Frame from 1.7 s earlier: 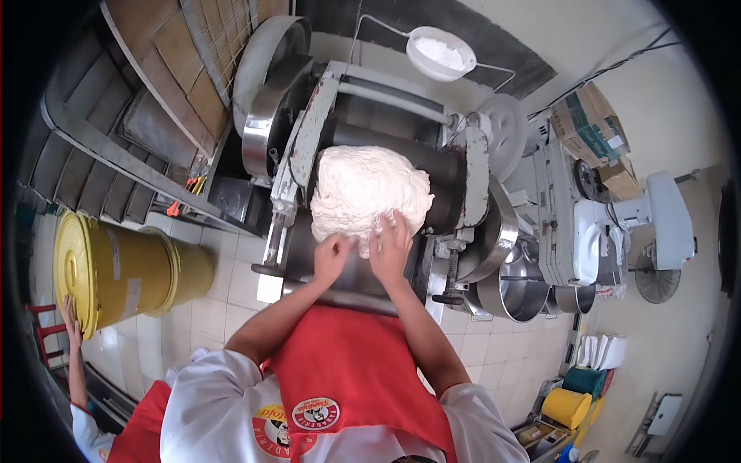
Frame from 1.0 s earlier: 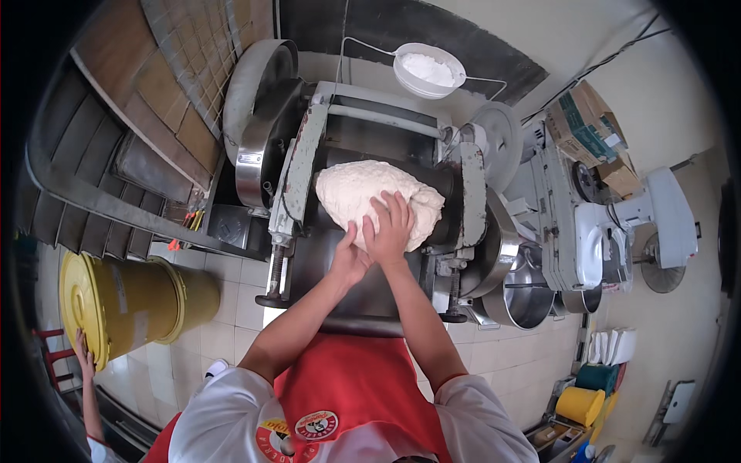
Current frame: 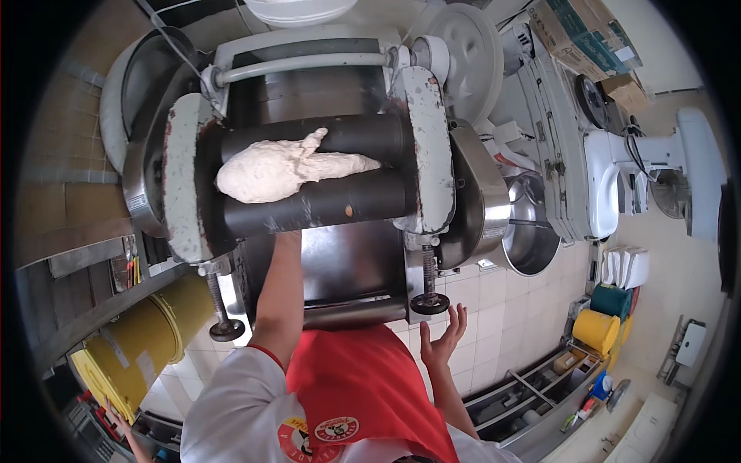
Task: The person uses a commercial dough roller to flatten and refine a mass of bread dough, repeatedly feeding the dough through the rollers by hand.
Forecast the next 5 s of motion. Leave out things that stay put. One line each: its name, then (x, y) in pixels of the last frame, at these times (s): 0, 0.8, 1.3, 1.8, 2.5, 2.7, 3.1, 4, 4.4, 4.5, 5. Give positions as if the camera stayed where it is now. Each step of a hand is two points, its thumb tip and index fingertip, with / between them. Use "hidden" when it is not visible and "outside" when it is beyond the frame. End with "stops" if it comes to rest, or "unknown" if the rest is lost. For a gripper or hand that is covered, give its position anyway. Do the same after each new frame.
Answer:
mass of white bread dough: (284, 169) (304, 207) (318, 232) (317, 201) (316, 202) (309, 193) (308, 182) (284, 181) (282, 168) (276, 167) (306, 172)
left hand: (263, 186)/(282, 167) (263, 179)/(281, 164) (291, 231)/(313, 213) (230, 327)/(229, 310) (279, 317)/(273, 309) (289, 299)/(276, 284) (294, 237)/(288, 222) (275, 240)/(291, 228) (265, 242)/(286, 236) (259, 225)/(282, 212) (264, 178)/(281, 160)
right hand: (423, 322)/(451, 305) (455, 282)/(448, 282) (284, 257)/(287, 249) (282, 206)/(287, 199) (274, 182)/(281, 172) (298, 279)/(304, 266) (325, 251)/(334, 230) (279, 249)/(280, 233) (284, 131)/(291, 120) (288, 119)/(297, 108) (407, 291)/(422, 275)

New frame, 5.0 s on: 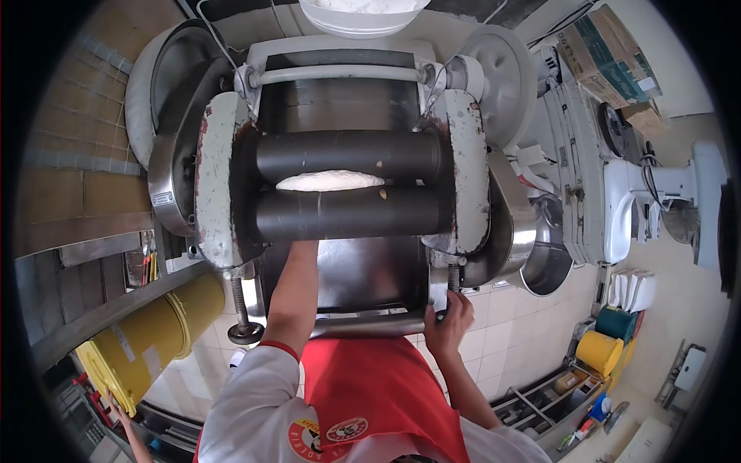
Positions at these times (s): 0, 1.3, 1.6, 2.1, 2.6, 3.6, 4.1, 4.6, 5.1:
mass of white bread dough: (330, 181) (346, 203) (344, 202) (358, 243) (350, 223) (348, 202) (337, 198) (342, 212) (343, 193)
left hand: (291, 184)/(309, 168) (283, 194)/(299, 185) (299, 200)/(316, 197) (297, 277)/(281, 263) (319, 241)/(297, 239) (295, 238)/(288, 251) (288, 231)/(282, 238) (310, 264)/(306, 262) (315, 252)/(282, 237)
right hand: (428, 306)/(444, 291) (344, 273)/(345, 268) (341, 261)/(347, 252) (364, 285)/(371, 273) (337, 203)/(351, 185) (314, 223)/(322, 193) (316, 186)/(328, 159) (335, 164)/(358, 130) (354, 270)/(395, 249)

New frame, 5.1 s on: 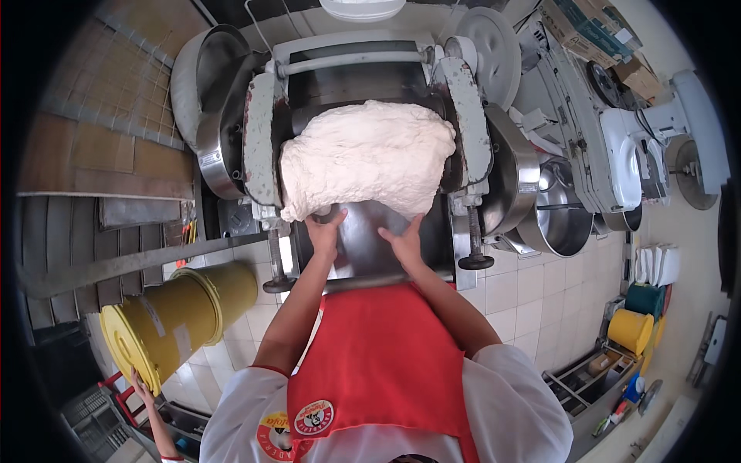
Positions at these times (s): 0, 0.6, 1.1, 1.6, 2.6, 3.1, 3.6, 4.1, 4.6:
mass of white bread dough: (367, 160) (361, 170) (357, 163) (354, 166) (357, 175) (361, 182) (353, 173) stops
left hand: (345, 211)/(315, 203) (350, 207)/(343, 199) (346, 222)/(317, 212) (337, 212)/(329, 205) (335, 233)/(320, 226) (316, 207)/(343, 204) (340, 197)/(343, 195) (335, 193)/(340, 193) (361, 229)/(355, 208)
right hand: (382, 230)/(418, 210) (380, 200)/(382, 188) (383, 223)/(414, 196) (390, 206)/(419, 186) (399, 204)/(421, 187) (403, 209)/(393, 195) (392, 193)/(379, 194) (392, 195)/(393, 192) (377, 224)/(380, 204)

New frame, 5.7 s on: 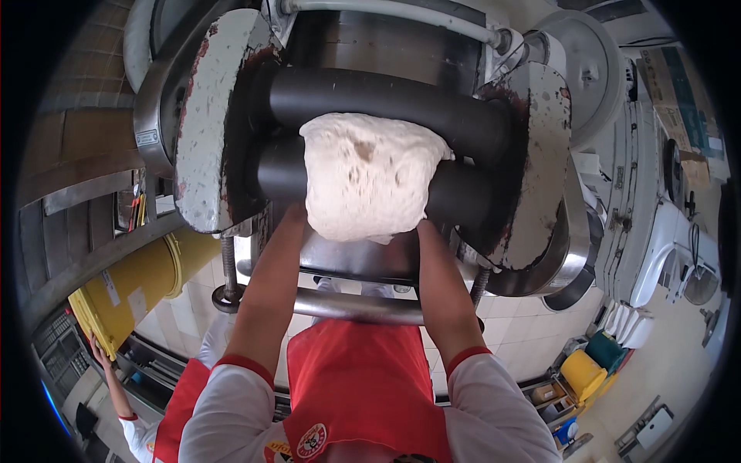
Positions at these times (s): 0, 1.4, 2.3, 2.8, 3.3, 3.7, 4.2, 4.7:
mass of white bread dough: (370, 176) (374, 175) (370, 154) (364, 163) (360, 150) (358, 167) (372, 172) (368, 154)
left hand: (318, 176)/(328, 177) (336, 221)/(326, 180) (351, 83)/(335, 60) (341, 237)/(329, 208) (335, 206)/(300, 180) (333, 201)/(298, 185) (316, 224)/(296, 202) (340, 215)/(325, 182)
right hand: (398, 183)/(399, 179) (381, 237)/(393, 206) (413, 88)/(428, 68) (400, 135)/(440, 99) (367, 117)/(380, 111) (385, 113)/(393, 112) (403, 97)/(408, 103) (374, 227)/(398, 203)

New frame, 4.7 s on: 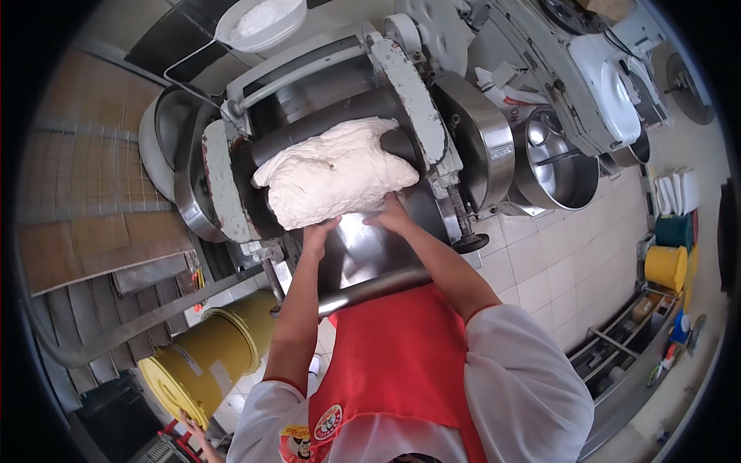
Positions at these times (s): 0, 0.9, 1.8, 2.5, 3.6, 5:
mass of white bread dough: (336, 172) (329, 183) (323, 211) (322, 157) (329, 152) (326, 132)
left hand: (339, 221)/(322, 209) (301, 222)/(305, 218) (317, 236)/(324, 239) (274, 123)/(255, 129) (275, 133)/(268, 122) (387, 269)/(389, 277)
right hand: (367, 217)/(377, 193) (386, 188)/(391, 182) (387, 225)/(382, 218) (325, 112)/(355, 90) (310, 118)/(322, 96) (285, 123)/(289, 110)

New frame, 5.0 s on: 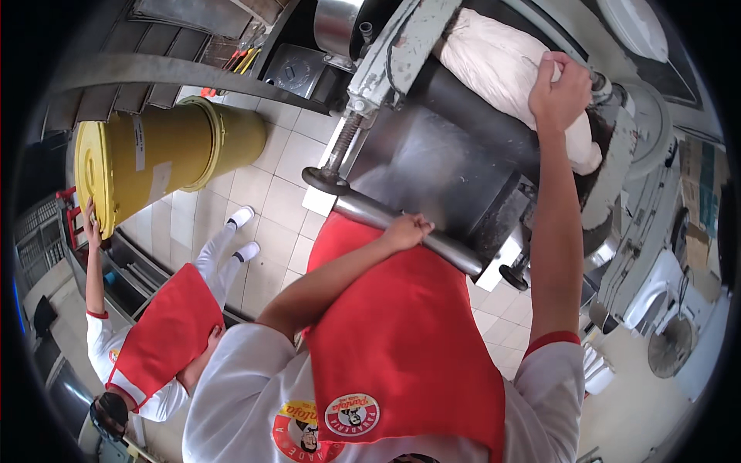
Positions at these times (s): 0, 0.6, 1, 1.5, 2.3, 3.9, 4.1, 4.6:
mass of white bread dough: (515, 81) (499, 76) (490, 84) (460, 85) (540, 143) (488, 124) (501, 118) (449, 164)
left hand: (430, 223)/(422, 228) (448, 186)/(448, 192) (446, 158)/(428, 126) (429, 104)/(417, 91) (497, 176)/(499, 129) (433, 132)/(437, 127) (428, 127)/(436, 121) (419, 120)/(423, 103)
right hand: (542, 58)/(552, 53) (522, 59)/(539, 50) (467, 179)/(487, 168) (465, 143)/(483, 135) (519, 190)/(524, 157) (451, 154)/(459, 142) (472, 149)/(485, 143) (454, 197)/(449, 194)

